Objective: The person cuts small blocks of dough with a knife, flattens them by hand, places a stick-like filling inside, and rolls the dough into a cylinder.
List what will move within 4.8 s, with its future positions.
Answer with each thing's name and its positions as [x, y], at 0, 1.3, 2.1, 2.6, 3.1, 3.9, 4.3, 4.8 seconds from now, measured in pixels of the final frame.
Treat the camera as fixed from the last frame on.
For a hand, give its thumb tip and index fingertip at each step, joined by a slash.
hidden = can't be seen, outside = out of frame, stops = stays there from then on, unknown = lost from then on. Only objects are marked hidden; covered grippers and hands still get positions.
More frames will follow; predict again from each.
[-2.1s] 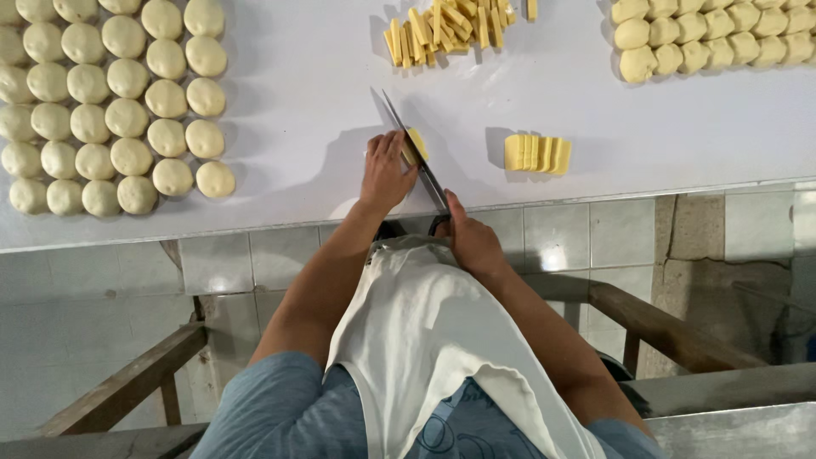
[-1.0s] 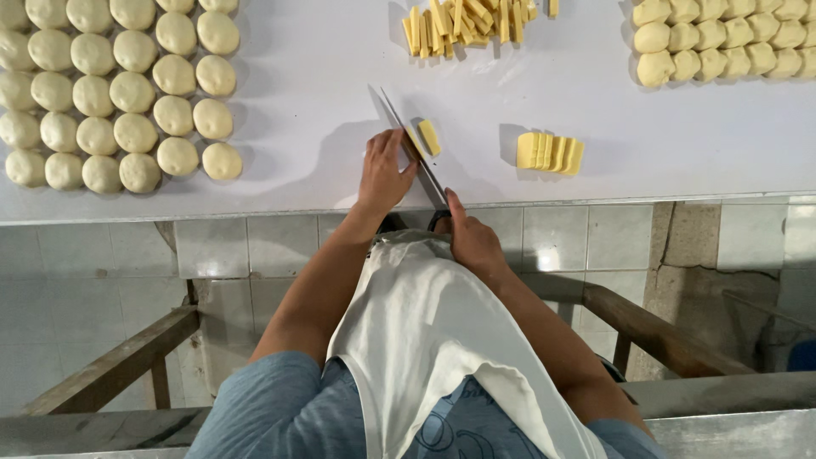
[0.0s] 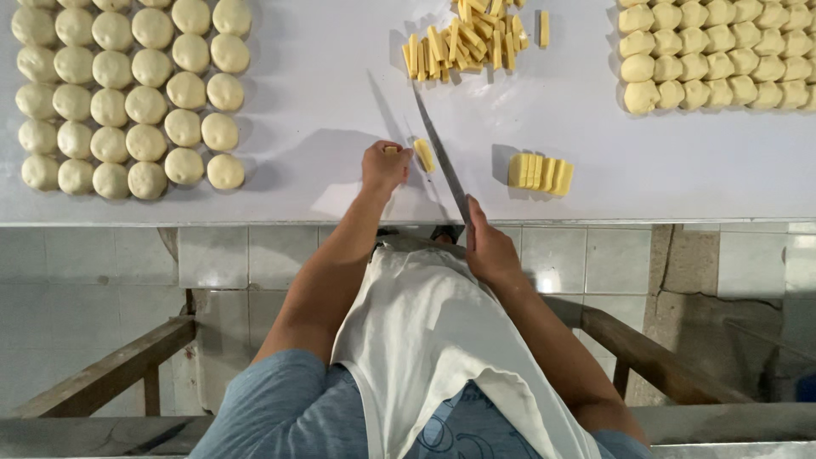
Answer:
long kitchen knife with black handle: [450, 176] [434, 179] [545, 133] [594, 123] [629, 123] [633, 110] [625, 100] [648, 94]
yellow cheese slice: [407, 153] [406, 150] [425, 87] hidden hidden hidden hidden hidden
left hand: [410, 152]/[402, 152] [415, 136]/[408, 134] [430, 68]/[423, 60] [410, 16]/outside unknown
right hand: [468, 229]/[472, 195] [456, 229]/[458, 198] [547, 175]/[546, 146] [593, 182]/[597, 158] [632, 143]/[635, 106] [626, 144]/[636, 107] [613, 148]/[627, 114] [623, 155]/[633, 130]

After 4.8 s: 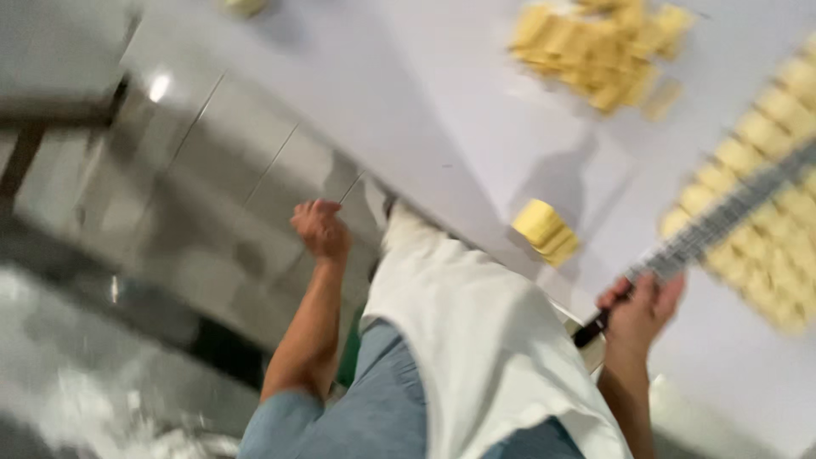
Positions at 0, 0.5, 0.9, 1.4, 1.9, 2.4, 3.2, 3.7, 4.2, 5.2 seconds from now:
long kitchen knife with black handle: [701, 236] [709, 340] [636, 411] [598, 384] [617, 338] [515, 244] [500, 231] [504, 232] [502, 230] [490, 243]
yellow cheese slice: [533, 218] [533, 218] [533, 218] [547, 198] [554, 220] [507, 212] [501, 208] [506, 212] [511, 210] [486, 211]
yellow cheese slice: [577, 232] [577, 232] [577, 232] [608, 242] [626, 263] [659, 291] stops
left hand: [324, 200]/[334, 202] [475, 242]/[508, 183] [480, 226]/[524, 167] [518, 209]/[560, 178] [524, 237]/[561, 191] [491, 230]/[508, 190] [485, 225]/[499, 187] [489, 226]/[503, 189] [489, 225]/[501, 191] [495, 203]/[504, 188]
right hand: [647, 274]/[667, 258] [674, 344]/[709, 343] [597, 403]/[623, 411] [559, 378]/[584, 388] [558, 354]/[587, 359] [496, 304]/[521, 277] [486, 305]/[508, 267] [488, 302]/[513, 271] [478, 304]/[509, 269] [490, 305]/[504, 272]

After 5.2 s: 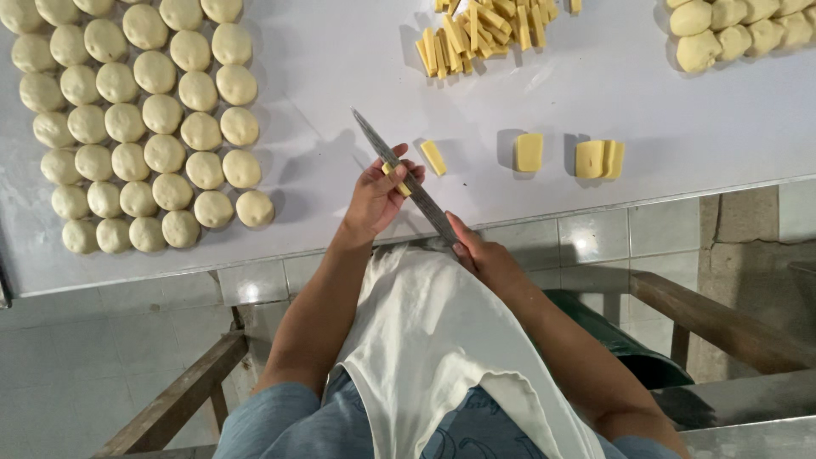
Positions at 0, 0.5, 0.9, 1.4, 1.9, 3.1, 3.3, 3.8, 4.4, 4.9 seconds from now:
long kitchen knife with black handle: [422, 200] [458, 176] [448, 174] [451, 176] [459, 175] [594, 124] [575, 137] [514, 172] [493, 167] [446, 171]
yellow cheese slice: [398, 180] [425, 160] [426, 157] [428, 163] [419, 158] hidden hidden hidden hidden hidden
yellow cheese slice: [528, 152] [528, 152] [528, 152] [528, 152] [528, 152] [528, 152] [526, 109] [476, 138] [433, 147] [429, 146]
left hand: [399, 169]/[404, 151] [425, 155]/[415, 158] [425, 156]/[414, 157] [419, 155]/[406, 152] [421, 145]/[422, 135] [479, 51]/[469, 25] [503, 156]/[506, 105] [478, 165]/[470, 117] [449, 172]/[434, 124] [434, 171]/[423, 138]
right hand: [456, 248]/[452, 214] [485, 230]/[483, 194] [481, 235]/[476, 198] [478, 236]/[478, 196] [481, 229]/[482, 191] [594, 168]/[604, 126] [576, 183]/[585, 140] [519, 220]/[524, 181] [503, 221]/[513, 185] [470, 226]/[470, 193]

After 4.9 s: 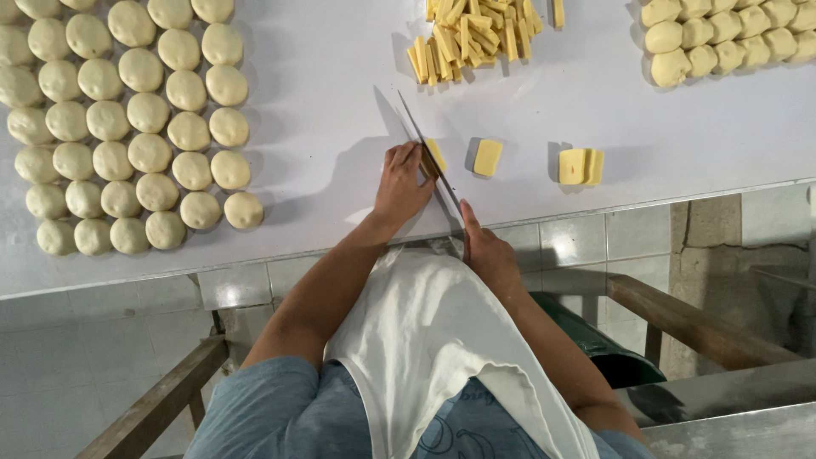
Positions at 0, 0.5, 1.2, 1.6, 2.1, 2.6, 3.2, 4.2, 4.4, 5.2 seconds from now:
long kitchen knife with black handle: [442, 179] [440, 176] [437, 173] [435, 173] [425, 184] [459, 172] [451, 168] [453, 160] [469, 135] [537, 129]
yellow cheese slice: [431, 157] [429, 156] [433, 154] [433, 150] [409, 162] [434, 150] [441, 145] [425, 134] [430, 109] hidden
yellow cheese slice: [487, 157] [487, 157] [487, 157] [487, 157] [487, 157] [487, 157] [487, 157] [487, 157] [487, 157] [491, 101]
left hand: [430, 178]/[419, 145] [428, 179]/[418, 144] [426, 176]/[412, 144] [425, 173]/[411, 140] [407, 152]/[414, 139] [430, 148]/[419, 152] [433, 150]/[426, 151] [422, 129]/[430, 116] [426, 102]/[430, 92] [455, 124]/[452, 77]
right hand: [465, 234]/[466, 201] [460, 237]/[466, 196] [461, 231]/[464, 197] [453, 240]/[462, 196] [457, 235]/[457, 201] [484, 220]/[485, 185] [475, 229]/[479, 191] [480, 211]/[474, 180] [495, 190]/[489, 157] [535, 177]/[545, 143]

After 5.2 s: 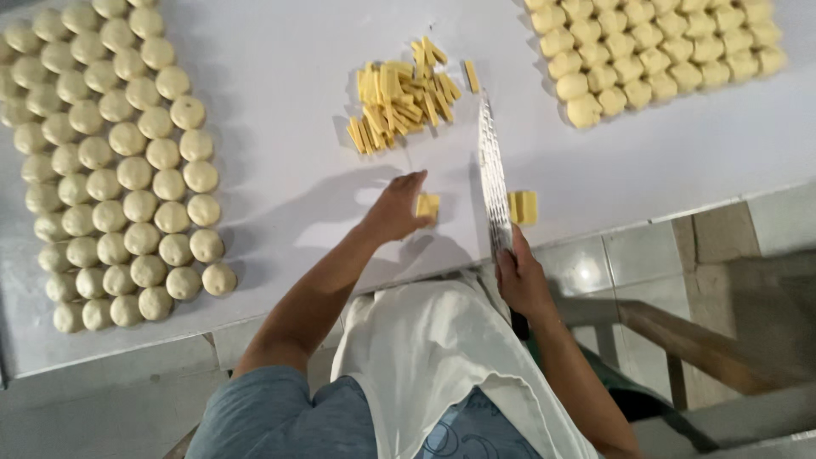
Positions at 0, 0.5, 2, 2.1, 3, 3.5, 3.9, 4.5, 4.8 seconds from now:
long kitchen knife with black handle: [498, 210] [440, 243] [418, 231] [417, 231] [412, 239] [413, 243] [423, 233] stops
yellow cheese slice: [427, 208] [377, 228] [383, 226] [387, 225] [371, 231] [350, 247] [380, 224] [389, 219] [371, 225]
left hand: [427, 209]/[421, 170] [406, 231]/[389, 197] [407, 234]/[387, 203] [406, 231]/[390, 204] [381, 213]/[370, 199] [371, 211]/[380, 202] [395, 209]/[383, 209] [398, 210]/[388, 210] [383, 199]/[388, 201]
right hand: [502, 254]/[508, 222] [458, 282]/[459, 251] [446, 278]/[446, 249] [446, 280]/[444, 249] [443, 285]/[438, 251] [441, 286]/[438, 255] [451, 277]/[449, 248] stops

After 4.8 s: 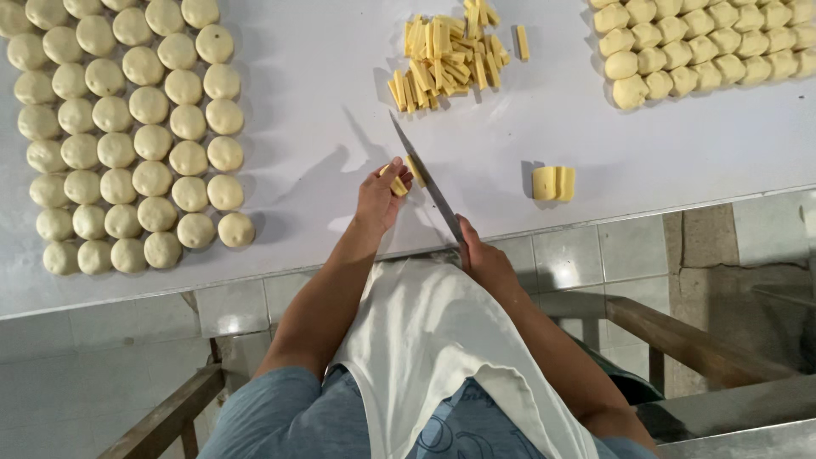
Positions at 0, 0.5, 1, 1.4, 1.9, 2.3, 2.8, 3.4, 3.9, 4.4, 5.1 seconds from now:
long kitchen knife with black handle: [440, 201] [448, 191] [543, 155] [579, 173] [540, 217] [444, 203] [429, 205] [426, 202] [427, 204] [423, 205] [408, 216]
yellow cheese slice: [402, 177] [407, 162] [387, 23] hidden hidden hidden hidden hidden hidden hidden hidden
yellow cheese slice: [544, 184] [544, 184] [544, 184] [544, 184] [474, 178] [401, 180] [398, 178] [396, 177] [403, 177] [403, 173] [366, 189]
left hand: [396, 163]/[400, 166] [415, 150]/[417, 137] [391, 27]/[389, 35] [524, 207]/[522, 151] [483, 205]/[478, 172] [418, 203]/[395, 161] [413, 199]/[402, 169] [414, 201]/[401, 168] [413, 201]/[397, 167] [409, 198]/[398, 168] [381, 175]/[388, 165]
right hand: [461, 245]/[463, 215] [473, 236]/[461, 210] [545, 196]/[545, 167] [567, 221]/[571, 194] [526, 258]/[537, 233] [461, 252]/[464, 218] [451, 259]/[451, 222] [451, 258]/[450, 218] [449, 264]/[452, 224] [439, 265]/[448, 225] [435, 260]/[436, 228]

